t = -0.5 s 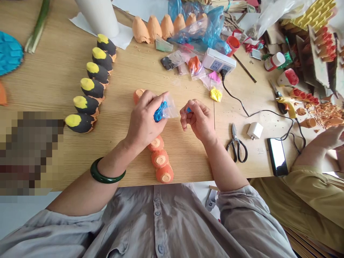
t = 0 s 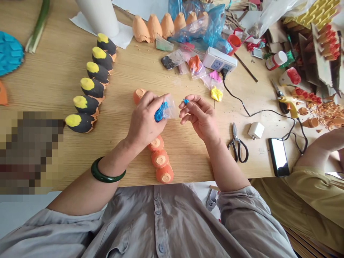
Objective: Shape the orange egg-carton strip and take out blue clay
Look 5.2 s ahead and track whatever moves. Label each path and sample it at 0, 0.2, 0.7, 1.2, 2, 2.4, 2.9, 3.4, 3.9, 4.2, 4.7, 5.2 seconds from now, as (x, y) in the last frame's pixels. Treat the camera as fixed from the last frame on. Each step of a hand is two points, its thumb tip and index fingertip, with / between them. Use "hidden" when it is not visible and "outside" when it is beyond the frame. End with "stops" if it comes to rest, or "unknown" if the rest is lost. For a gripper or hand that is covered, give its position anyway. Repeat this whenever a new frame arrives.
small clear bag of blue clay: (164, 110) (164, 110) (165, 111) (165, 112) (166, 115) (161, 109) (163, 110) (164, 111) (168, 114) (172, 119) (168, 114) (167, 115)
small piece of blue clay: (186, 102) (190, 104) (188, 105) (186, 107) (183, 103) (182, 102) (192, 110) (189, 112) (186, 113) (185, 114) (184, 114) (188, 112)
left hand: (159, 113)/(170, 95) (160, 112)/(169, 94) (161, 113)/(170, 95) (162, 114)/(171, 97) (165, 117)/(176, 100) (159, 111)/(167, 94) (161, 113)/(168, 95) (160, 113)/(169, 95) (163, 117)/(176, 98) (165, 118)/(180, 102) (164, 115)/(174, 99) (178, 117)/(179, 105)
right hand: (186, 101)/(186, 100) (190, 89)/(188, 105) (183, 101)/(188, 102) (177, 104)/(181, 106) (171, 113)/(172, 117) (181, 101)/(179, 102) (187, 93)/(193, 111) (186, 101)/(185, 101) (176, 109)/(177, 112) (169, 114)/(176, 117) (180, 102)/(175, 113) (173, 109)/(177, 115)

